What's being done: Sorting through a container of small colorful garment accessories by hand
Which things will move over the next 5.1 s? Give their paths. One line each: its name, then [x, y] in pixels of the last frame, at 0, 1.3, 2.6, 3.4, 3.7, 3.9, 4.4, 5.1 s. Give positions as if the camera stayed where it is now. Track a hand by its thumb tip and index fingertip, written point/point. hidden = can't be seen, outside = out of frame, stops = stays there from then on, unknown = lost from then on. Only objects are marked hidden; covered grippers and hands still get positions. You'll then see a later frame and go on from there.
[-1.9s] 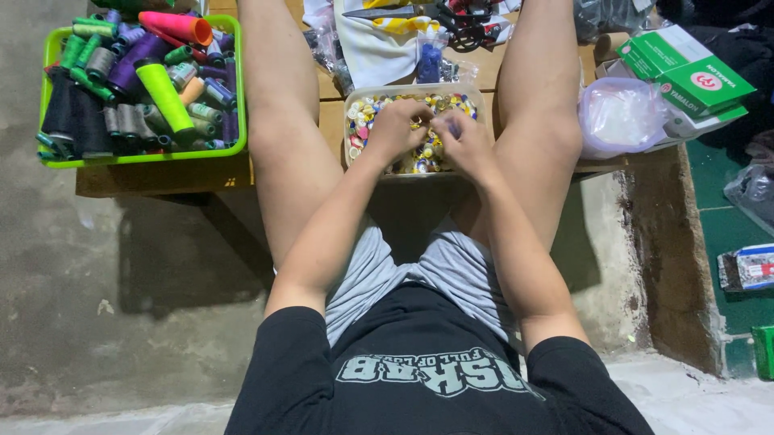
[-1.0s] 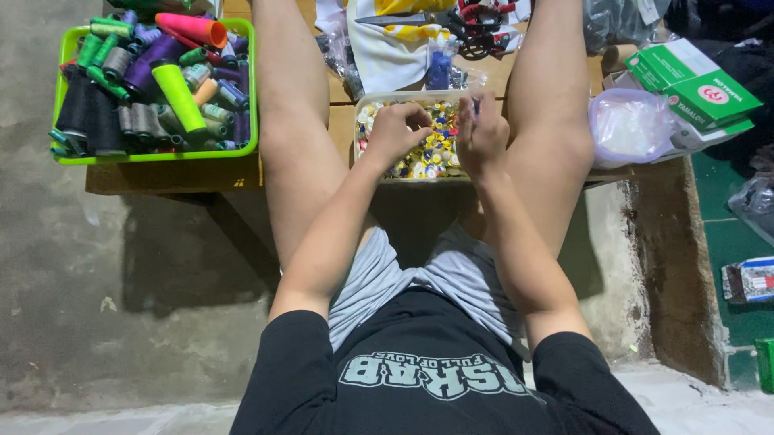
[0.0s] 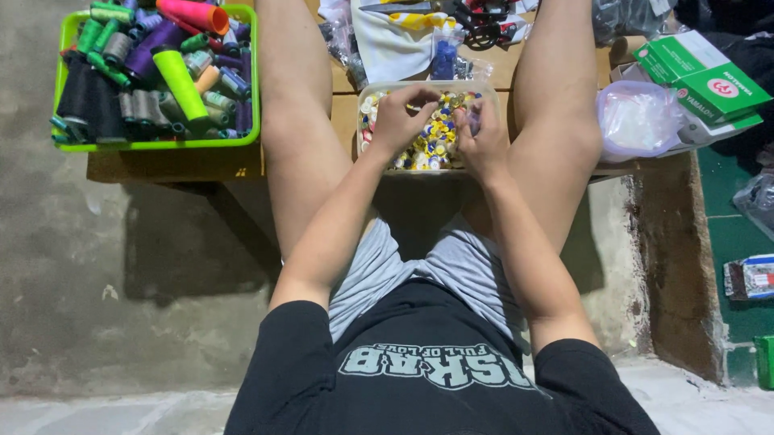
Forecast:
left hand: [438, 104]/[441, 96] [459, 122]/[458, 115] [461, 125]/[462, 118] [440, 112]/[439, 102] [438, 141]/[438, 127] [428, 138]/[432, 129] [432, 118]/[435, 106] [432, 133]/[433, 126]
right hand: [455, 110]/[468, 114] [446, 129]/[459, 123] [452, 125]/[459, 128] [447, 127]/[459, 124] [454, 117]/[468, 117] [454, 116]/[466, 115] stops

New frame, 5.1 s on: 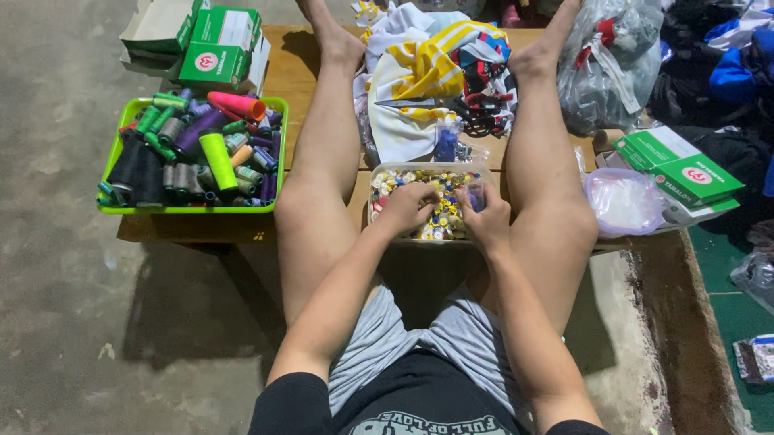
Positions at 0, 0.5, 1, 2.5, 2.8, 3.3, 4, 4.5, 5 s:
small clear bag of blue buttons: [475, 197] [490, 196] [488, 197] [509, 197] [498, 199] [464, 204] [457, 202] stops
left hand: [435, 207]/[436, 201] [437, 213]/[441, 204] [440, 213]/[444, 203] [472, 177]/[474, 176] [463, 191]/[465, 185] [443, 197]/[445, 189] [443, 188]/[443, 181] [440, 188]/[444, 182] [435, 191]/[446, 187]
right hand: [454, 192]/[466, 190] [475, 188]/[484, 193] [472, 188]/[482, 191] [494, 183]/[497, 189] [480, 188]/[489, 190] [444, 201]/[455, 193] [438, 205]/[457, 198] [436, 204]/[454, 199] [437, 211]/[449, 199]

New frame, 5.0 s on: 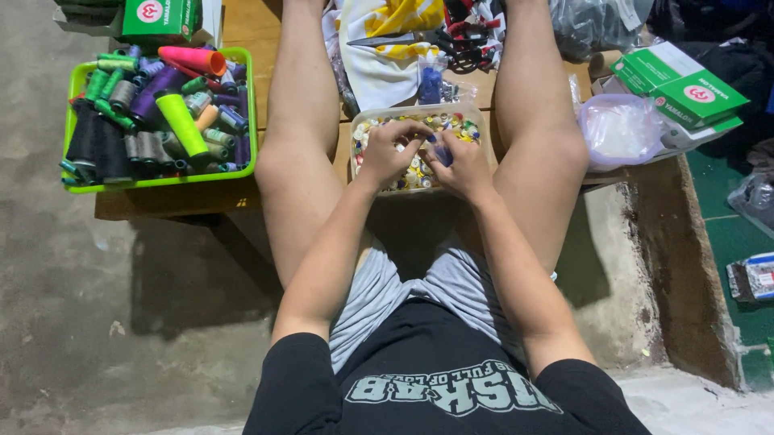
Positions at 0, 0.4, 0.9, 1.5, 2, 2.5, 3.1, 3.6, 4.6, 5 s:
small clear bag of blue buttons: [441, 151] [444, 149] [514, 137] [466, 142] [470, 107] [451, 145] [502, 127] [496, 128] [443, 148] [447, 144]
left hand: [421, 136]/[432, 131] [413, 138]/[436, 129] [466, 153]/[477, 133] [441, 171]/[445, 153] [442, 162]/[441, 147] [441, 155]/[439, 141] [428, 137]/[435, 131] [456, 141]/[460, 128] [427, 149]/[424, 147] [423, 128]/[421, 123]
right hand: [425, 158]/[437, 144] [430, 152]/[442, 151] [503, 117]/[502, 128] [451, 141]/[452, 133] [458, 104]/[473, 107] [447, 140]/[452, 139] [482, 123]/[490, 129] [479, 117]/[487, 122] [433, 160]/[438, 148] [435, 150]/[441, 141]

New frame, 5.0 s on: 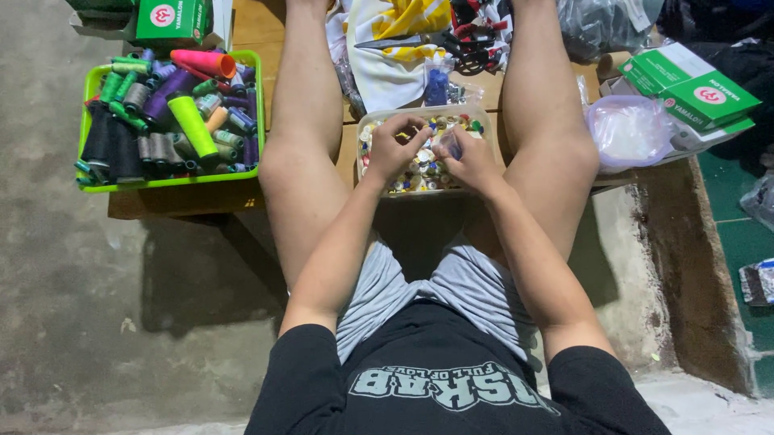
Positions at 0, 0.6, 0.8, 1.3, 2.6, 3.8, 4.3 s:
small clear bag of blue buttons: [452, 145] [467, 136] [485, 131] [479, 130] [455, 146] stops
left hand: [428, 129]/[426, 124] [417, 116]/[416, 115] [395, 124]/[395, 117] [429, 138]/[430, 131] [445, 139]/[446, 133] [456, 150]/[453, 146] [459, 153]/[458, 150]
right hand: [440, 150]/[446, 142] [444, 135]/[455, 133] [464, 123]/[473, 128] [459, 125]/[468, 129] [447, 155]/[454, 143] [451, 156]/[450, 141] [453, 159]/[454, 144]

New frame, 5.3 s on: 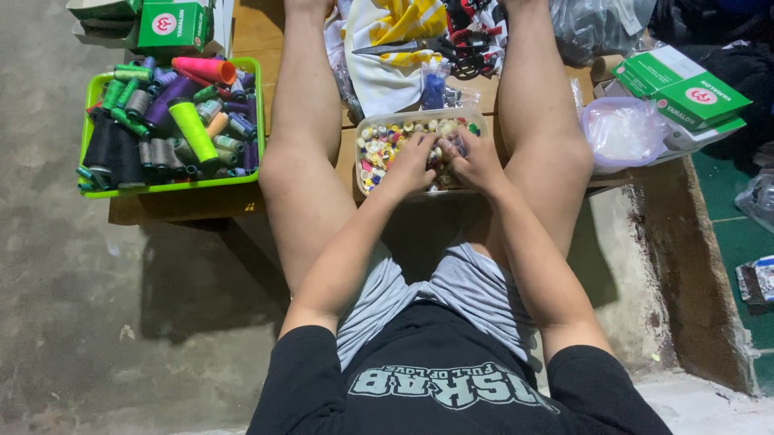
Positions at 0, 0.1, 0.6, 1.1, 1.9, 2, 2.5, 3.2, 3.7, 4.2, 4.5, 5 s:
small clear bag of blue buttons: [458, 145] [459, 145] [438, 161] [452, 150] [471, 139] [470, 139] [458, 144] [449, 151] [450, 150] [454, 152] [478, 133] [468, 139]
left hand: [433, 173]/[438, 136] [434, 175]/[443, 144] [398, 159]/[393, 141] [411, 175]/[409, 160] [416, 147]/[413, 146] [414, 146]/[410, 145] [427, 136]/[426, 134] [439, 141]/[442, 132] [443, 145]/[446, 138] [450, 149]/[448, 149] [444, 150]/[442, 126] [415, 153]/[415, 140]
right hand: [441, 145]/[446, 139] [444, 143]/[447, 136] [431, 172]/[421, 155] [439, 155]/[443, 145] [454, 133]/[457, 129] [452, 133]/[456, 129] [438, 150]/[450, 121] [438, 160]/[444, 147] [444, 158]/[444, 148] [441, 153]/[448, 148] [461, 125]/[466, 129] [448, 132]/[458, 134]

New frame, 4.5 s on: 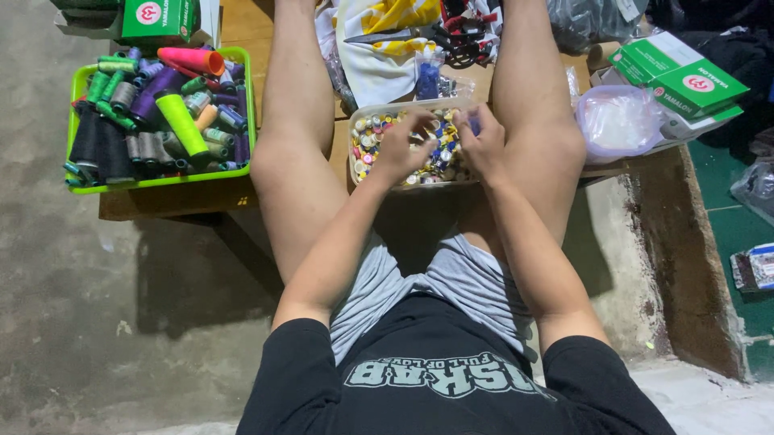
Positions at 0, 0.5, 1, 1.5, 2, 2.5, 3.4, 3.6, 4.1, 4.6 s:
small clear bag of blue buttons: [473, 123] [463, 129] [462, 129] [461, 128] [461, 129] [459, 131] [458, 131] [457, 131] [457, 131] [453, 136]
left hand: [439, 140]/[437, 116] [410, 144]/[409, 131] [413, 132]/[414, 120] [418, 141]/[414, 137] [422, 134]/[418, 130] [420, 138]/[421, 132] [415, 138]/[414, 131] [415, 137]/[416, 130] [419, 138]/[419, 129] [426, 129]/[430, 125]
right hand: [456, 115]/[461, 119] [443, 122]/[453, 124] [440, 125]/[453, 126] [439, 126]/[450, 127] [439, 127]/[450, 129] [438, 130]/[446, 130] [437, 132]/[447, 131] [437, 130]/[446, 132] [437, 132]/[446, 131] [436, 138]/[439, 124]

